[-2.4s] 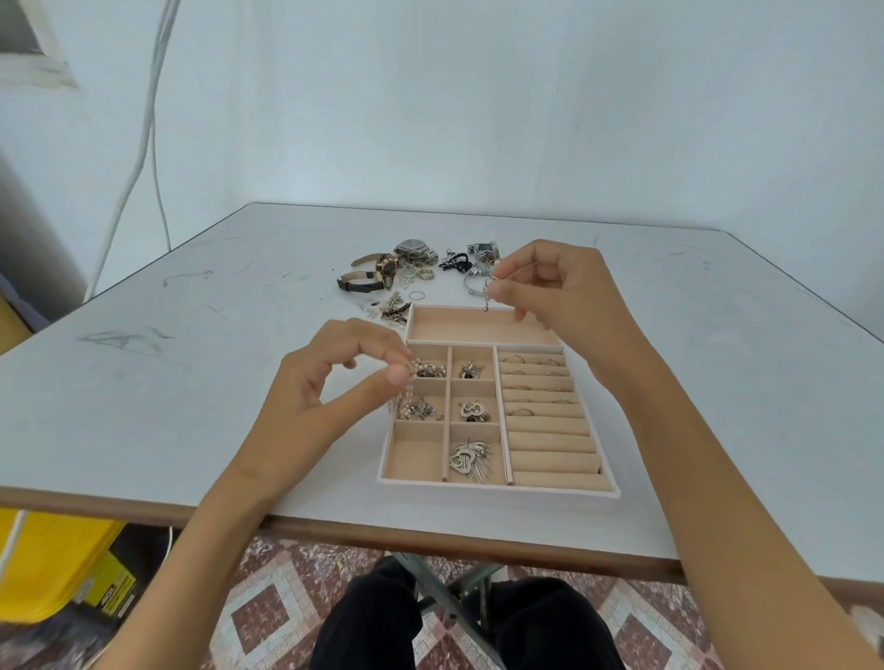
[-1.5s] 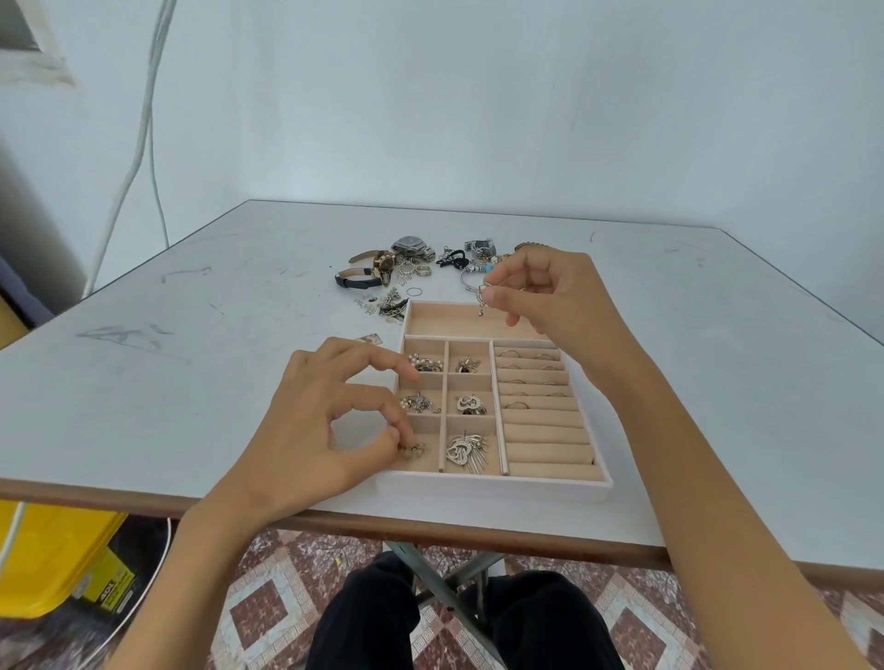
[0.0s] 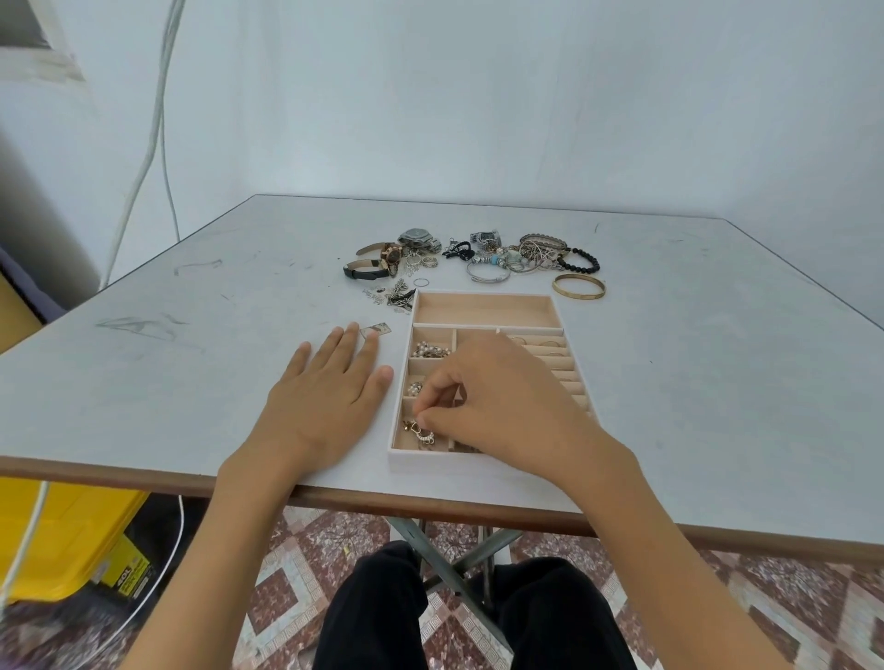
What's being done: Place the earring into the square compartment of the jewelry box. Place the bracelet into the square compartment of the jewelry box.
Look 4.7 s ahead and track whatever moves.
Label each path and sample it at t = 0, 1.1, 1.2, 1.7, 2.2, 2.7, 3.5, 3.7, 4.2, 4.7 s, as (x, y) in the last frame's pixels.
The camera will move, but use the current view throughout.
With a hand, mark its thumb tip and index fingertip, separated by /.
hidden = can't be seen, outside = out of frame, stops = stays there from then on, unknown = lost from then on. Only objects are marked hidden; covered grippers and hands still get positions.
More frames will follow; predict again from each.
silver chain bracelet with black plate: (399, 294) (399, 294) (399, 294) (397, 278) (395, 263) (376, 216) (375, 215) (376, 217) (379, 248) (394, 256)
silver hoop earring: hidden hidden hidden hidden hidden hidden hidden hidden (419, 268) (444, 260)
left hand: (383, 363)/(374, 320) (390, 360)/(377, 321) (393, 363)/(380, 327) (408, 287)/(403, 287) (394, 236)/(398, 241) (363, 187)/(368, 191) (365, 187)/(370, 190) (368, 189)/(373, 191) (373, 208)/(380, 192) (393, 220)/(394, 208)
right hand: (416, 409)/(409, 417) (421, 390)/(415, 399) (439, 368)/(439, 378) (462, 321)/(464, 334) (452, 267)/(453, 274) (452, 264)/(441, 257) (438, 249)/(415, 251) (422, 249)/(416, 252) (430, 255)/(419, 251) (441, 254)/(431, 249)

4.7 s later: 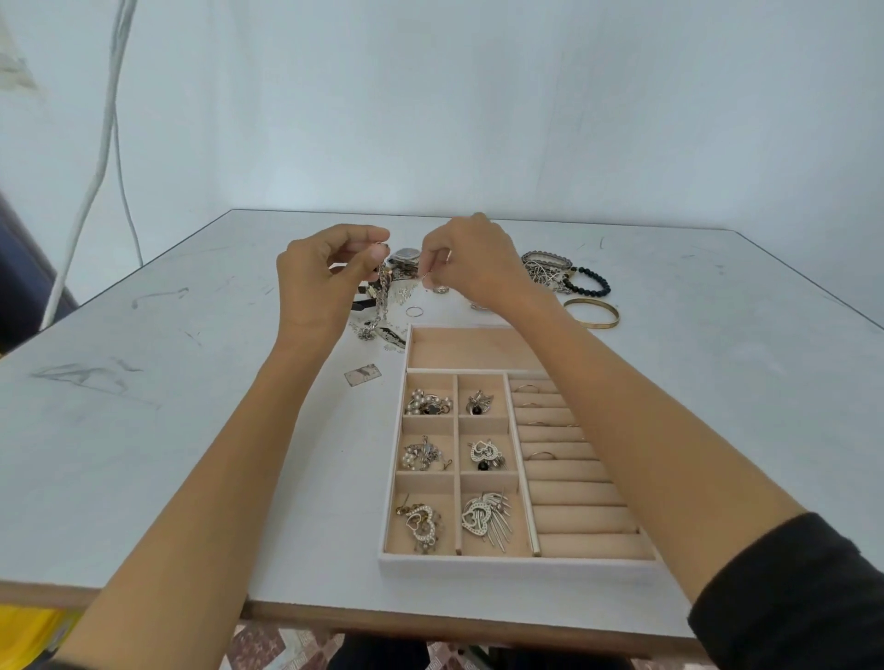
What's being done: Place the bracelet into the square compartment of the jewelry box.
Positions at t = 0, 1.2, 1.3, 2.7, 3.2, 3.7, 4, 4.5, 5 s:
silver chain bracelet with black plate: (383, 290) (374, 239) (377, 226) (445, 203) (428, 256) (432, 302) (430, 335) (431, 381) (428, 396)
silver hoop earring: (439, 286) (490, 371) (491, 372) (482, 403) stops
left hand: (381, 247)/(383, 232) (367, 161)/(373, 140) (369, 147)/(376, 123) (450, 109)/(458, 84) (437, 170)/(445, 150) (442, 226)/(449, 211) (440, 280)/(446, 265) (441, 339)/(450, 324) (438, 370)/(443, 356)
right hand: (437, 280)/(425, 274) (478, 362)/(485, 356) (478, 364)/(485, 360) (626, 421)/(625, 371) (627, 430)/(635, 371) stops

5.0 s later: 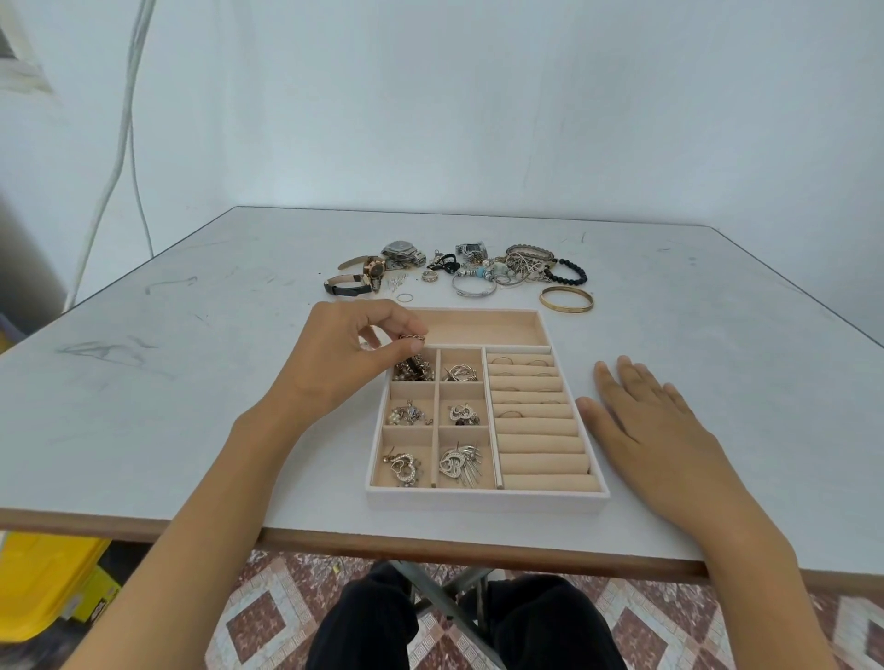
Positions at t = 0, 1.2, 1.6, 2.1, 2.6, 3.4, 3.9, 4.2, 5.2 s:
thick silver ring: (430, 276) (430, 276) (430, 276) (430, 276) (430, 276) (427, 264) (429, 257) (432, 248) (463, 363)
silver heart earring: hidden hidden hidden hidden hidden hidden (472, 244) (481, 244) (506, 300)
left hand: (422, 342)/(426, 329) (415, 333)/(412, 336) (369, 295)/(385, 293) (400, 290)/(410, 288) (420, 268)/(426, 263) (425, 263)/(421, 266) (426, 251)/(421, 258) (432, 235)/(425, 245) (471, 352)/(466, 356)
right hand: (585, 394)/(597, 348) (586, 395)/(597, 349) (582, 393)/(593, 350) (562, 321)/(571, 328) (500, 268)/(484, 264) (483, 254)/(479, 244) (473, 236)/(474, 241) (485, 239)/(486, 242) (506, 293)/(507, 282)

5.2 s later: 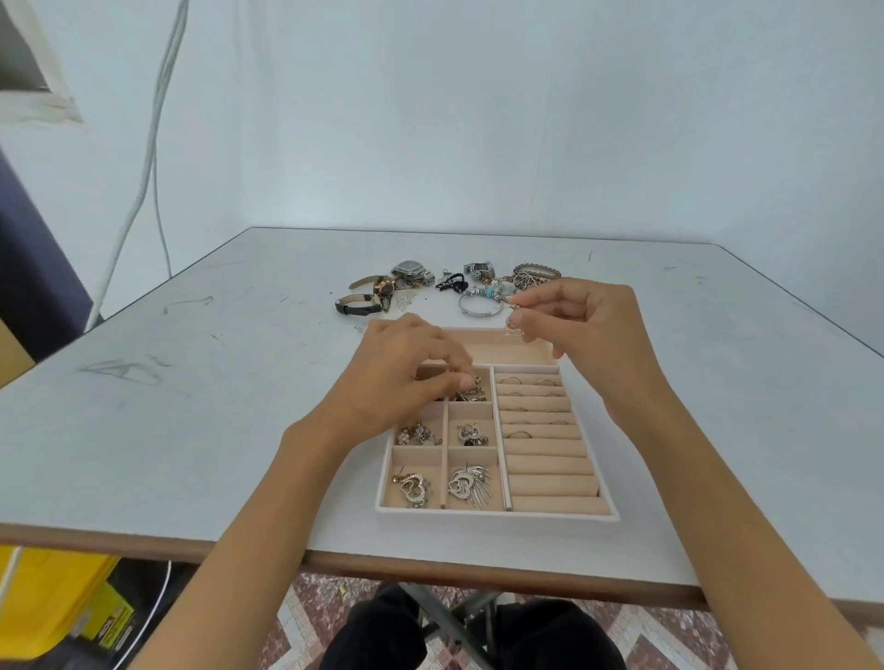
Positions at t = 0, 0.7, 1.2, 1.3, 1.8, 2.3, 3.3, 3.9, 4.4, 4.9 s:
silver heart earring: (514, 322) (516, 323) (467, 363) (450, 380) (418, 430) (409, 435) (409, 436) (417, 434) stops
left hand: (479, 372)/(474, 376) (405, 339)/(418, 326) (385, 378)/(384, 344) (386, 378)/(384, 343) (387, 376)/(383, 342) (386, 377)/(384, 343) (387, 377)/(385, 343) (387, 376)/(385, 343) (387, 360)/(386, 348) (419, 282)/(433, 280)
right hand: (513, 315)/(514, 304) (520, 314)/(517, 305) (468, 362)/(468, 347) (452, 378)/(450, 359) (408, 417)/(398, 416) (412, 408)/(415, 423) (401, 408)/(399, 417) (413, 357)/(406, 363) (496, 287)/(480, 290) (513, 280)/(493, 278)

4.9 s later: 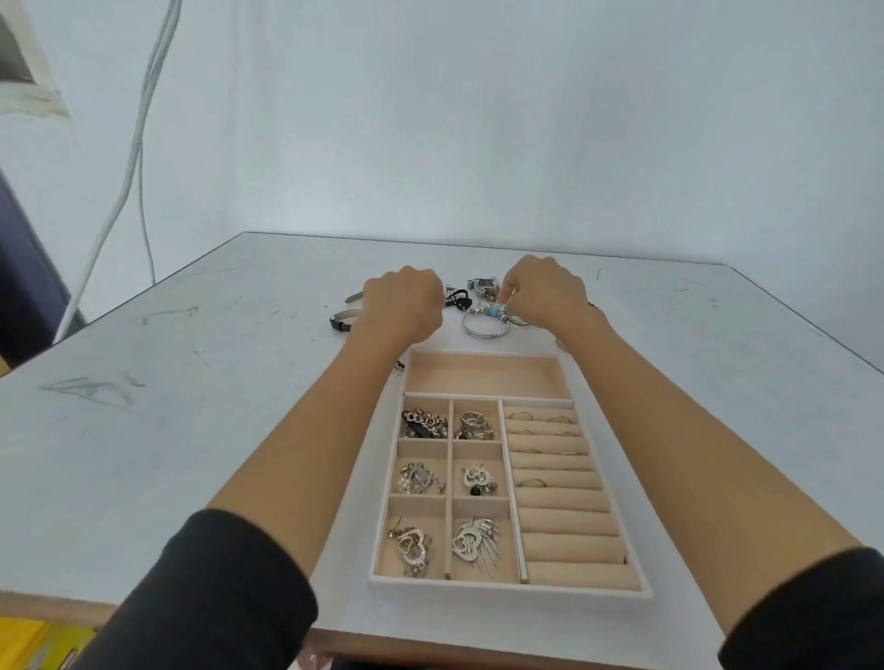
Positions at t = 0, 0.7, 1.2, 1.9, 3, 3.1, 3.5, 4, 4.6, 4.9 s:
black cord bracelet: (459, 298) (463, 302) (423, 254) (396, 243) (389, 334) (391, 335) (400, 344) (403, 347) stops
silver bangle with blue charms: (485, 322) (485, 322) (483, 318) (473, 286) (526, 369) (526, 373) (520, 380) (513, 382) stops
left hand: (422, 300)/(436, 297) (455, 289)/(451, 284) (419, 246)/(415, 256) (394, 236)/(396, 249) (385, 322)/(391, 332) (387, 322)/(390, 334) (397, 328)/(400, 342) (397, 331)/(398, 339) (404, 335)/(407, 343) (404, 336)/(407, 346)
right hand: (522, 300)/(500, 297) (517, 296)/(491, 296) (495, 303)/(471, 303) (492, 272)/(488, 274) (536, 338)/(529, 343) (532, 345)/(526, 352) (538, 352)/(527, 350) (547, 371)/(541, 361) (515, 355)/(481, 358) (514, 358)/(483, 357)

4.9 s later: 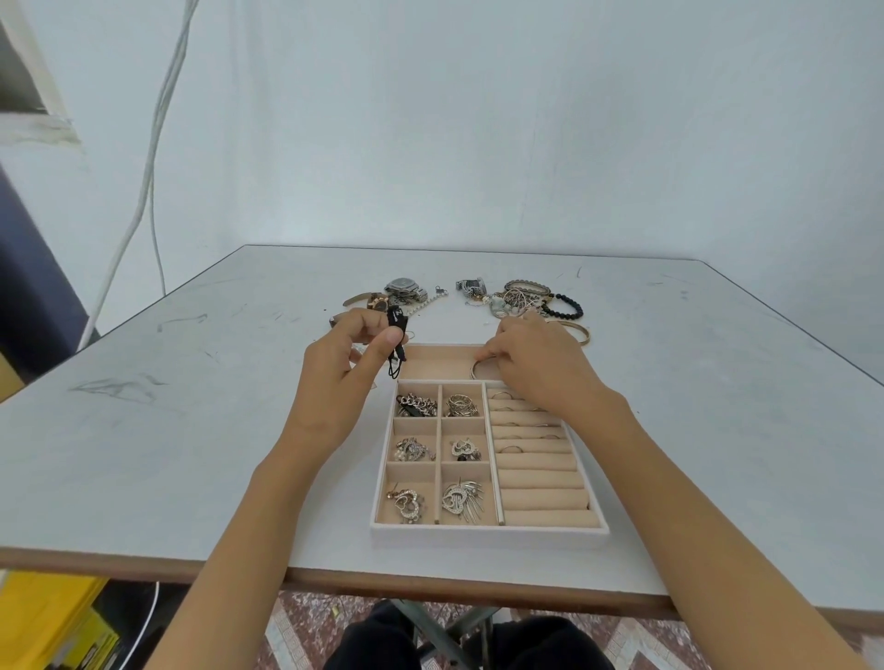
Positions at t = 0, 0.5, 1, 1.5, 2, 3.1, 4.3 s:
black cord bracelet: (396, 337) (398, 338) (401, 338) (404, 335) (455, 404) (465, 430) (466, 447)
left hand: (396, 327)/(399, 335) (396, 330)/(401, 336) (397, 330)/(402, 336) (402, 329)/(405, 346) (456, 402)/(452, 399) (466, 422)/(459, 417) (486, 419)/(476, 428)
right hand: (496, 347)/(469, 348) (550, 358)/(534, 330) (573, 418)/(568, 378) stops

